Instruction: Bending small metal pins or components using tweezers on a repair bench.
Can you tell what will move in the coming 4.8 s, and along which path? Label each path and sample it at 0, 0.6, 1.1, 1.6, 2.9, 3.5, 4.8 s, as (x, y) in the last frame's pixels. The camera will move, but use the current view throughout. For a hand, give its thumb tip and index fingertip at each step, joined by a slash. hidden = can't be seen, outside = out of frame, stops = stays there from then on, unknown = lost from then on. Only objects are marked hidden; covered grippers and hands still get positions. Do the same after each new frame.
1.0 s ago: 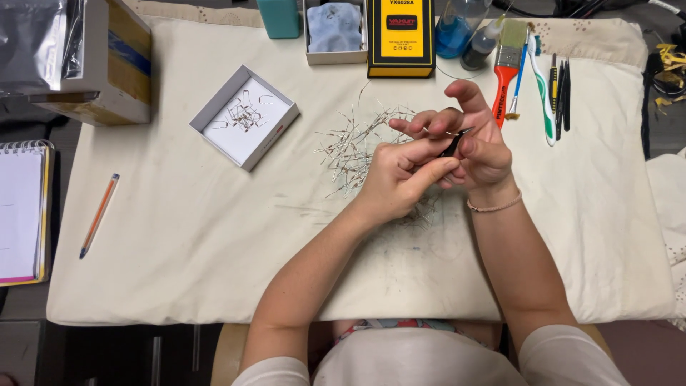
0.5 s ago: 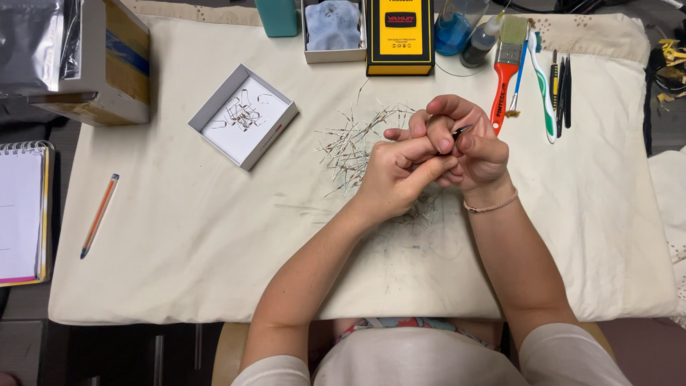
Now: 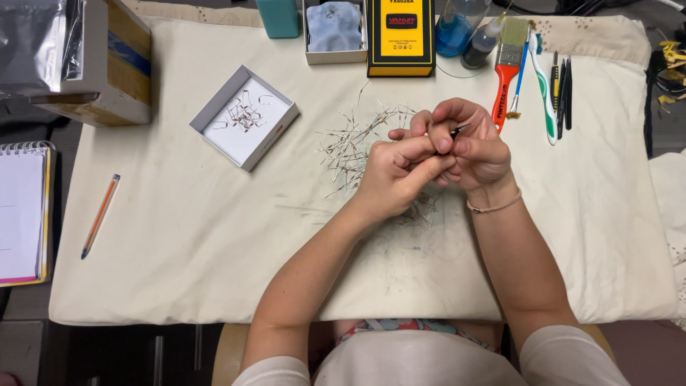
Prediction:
black curved tweezers: (450, 140) (349, 111) (279, 92) (270, 91) (309, 94) (371, 113) (426, 123)
small metal pin: (460, 127) (321, 69) hidden hidden hidden hidden hidden
small metal pin: hidden hidden hidden hidden (394, 131) (421, 113) (443, 100)
left hand: (451, 158)/(457, 150) (353, 95)/(358, 90) (255, 93)/(272, 84) (245, 87)/(266, 76) (285, 75)/(303, 73) (410, 118)/(406, 101) (426, 133)/(436, 140)
right hand: (456, 148)/(436, 112) (471, 108)/(445, 82) (400, 148)/(394, 121) (405, 221)/(395, 158) (404, 133)/(394, 126) (426, 112)/(434, 102) (442, 109)/(443, 108)

